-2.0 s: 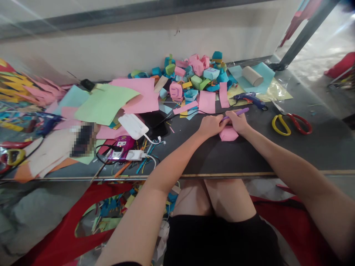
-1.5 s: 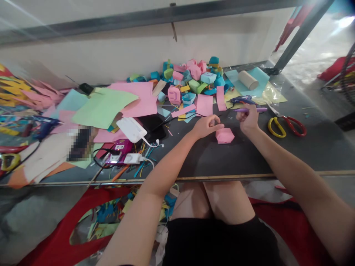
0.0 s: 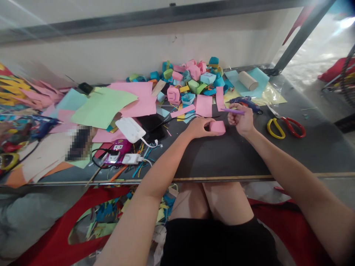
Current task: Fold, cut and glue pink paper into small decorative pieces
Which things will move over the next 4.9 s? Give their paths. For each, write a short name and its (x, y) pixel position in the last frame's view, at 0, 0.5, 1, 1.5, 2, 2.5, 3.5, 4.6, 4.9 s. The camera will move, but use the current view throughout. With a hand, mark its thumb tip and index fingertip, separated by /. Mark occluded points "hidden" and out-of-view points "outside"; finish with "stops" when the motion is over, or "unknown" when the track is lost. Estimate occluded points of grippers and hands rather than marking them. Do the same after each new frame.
purple pen: (232, 112) (229, 119) (228, 119) (228, 119) (228, 120) (228, 120) (232, 118) stops
right hand: (239, 101)/(231, 110) (224, 114)/(237, 117) (226, 115)/(236, 116) (226, 116)/(236, 116) (226, 116)/(236, 116) (226, 116)/(236, 116) (229, 113)/(242, 114) stops

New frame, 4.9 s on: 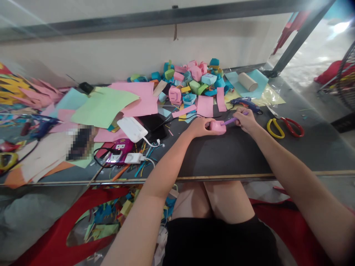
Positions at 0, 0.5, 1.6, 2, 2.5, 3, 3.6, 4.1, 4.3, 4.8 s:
purple pen: (234, 119) (233, 118) (232, 110) (228, 114) (226, 119) (229, 118) (229, 119) (228, 118) (230, 121) (230, 121)
left hand: (220, 134)/(217, 124) (220, 134)/(217, 123) (210, 129)/(216, 118) (214, 128)/(215, 121) (221, 133)/(215, 121) stops
right hand: (231, 115)/(242, 114) (230, 114)/(241, 114) (247, 94)/(234, 108) (238, 98)/(229, 112) (228, 110)/(228, 117) (226, 110)/(232, 116) (226, 110)/(233, 116) (227, 109)/(234, 116) (226, 111)/(233, 117) (225, 111)/(233, 117)

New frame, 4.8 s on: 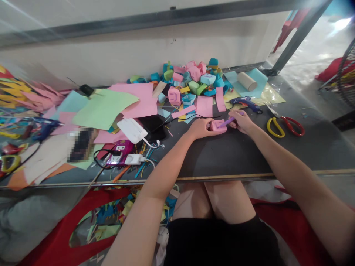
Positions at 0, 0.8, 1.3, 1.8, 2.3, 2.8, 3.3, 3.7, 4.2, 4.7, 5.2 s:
purple pen: (230, 120) (227, 113) (224, 115) (224, 115) (223, 116) (223, 118) (226, 122) (226, 123) (225, 123) (225, 124) (223, 113)
left hand: (220, 133)/(215, 124) (210, 117)/(211, 114) (210, 115)/(210, 116) (212, 117)/(214, 116) (213, 117)/(215, 118) (214, 118)/(214, 120) (221, 126)/(223, 119) (219, 127)/(222, 118) (219, 127)/(221, 117) (218, 126)/(220, 117) (208, 113)/(207, 116)
right hand: (224, 111)/(233, 116) (231, 107)/(232, 112) (225, 107)/(228, 114) (225, 108)/(229, 116) (224, 109)/(226, 116) (222, 114)/(223, 120) (228, 110)/(228, 124) (228, 112)/(229, 126) (230, 112)/(229, 126) (230, 113)/(229, 127) (221, 124)/(218, 110)

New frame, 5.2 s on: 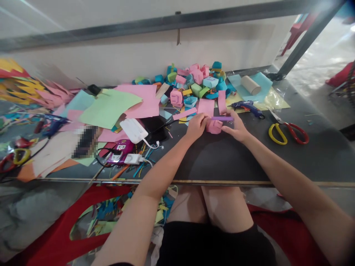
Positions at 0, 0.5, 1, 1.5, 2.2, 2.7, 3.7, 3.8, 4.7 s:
purple pen: (221, 118) (197, 110) (190, 115) stops
left hand: (208, 117)/(208, 119) (195, 112)/(195, 107) (202, 115)/(204, 112) (205, 126)/(211, 116) (208, 124)/(216, 117) (214, 124)/(216, 116) (208, 126)/(215, 124) stops
right hand: (220, 128)/(219, 114) (214, 132)/(217, 107) (211, 139)/(205, 121) (216, 130)/(212, 116) (213, 136)/(209, 120) (219, 127)/(214, 122) (217, 130)/(211, 129) stops

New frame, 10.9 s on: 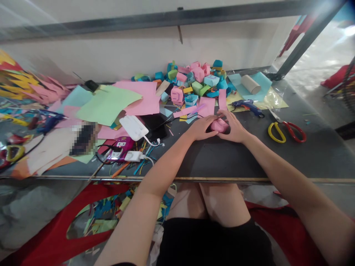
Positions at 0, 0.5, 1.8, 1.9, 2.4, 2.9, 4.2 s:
left hand: (218, 132)/(220, 118) (216, 127)/(217, 121) (218, 125)/(216, 120) stops
right hand: (218, 134)/(216, 111) (217, 132)/(214, 114) (217, 128)/(215, 119) (217, 128)/(215, 119) (217, 128)/(215, 119) stops

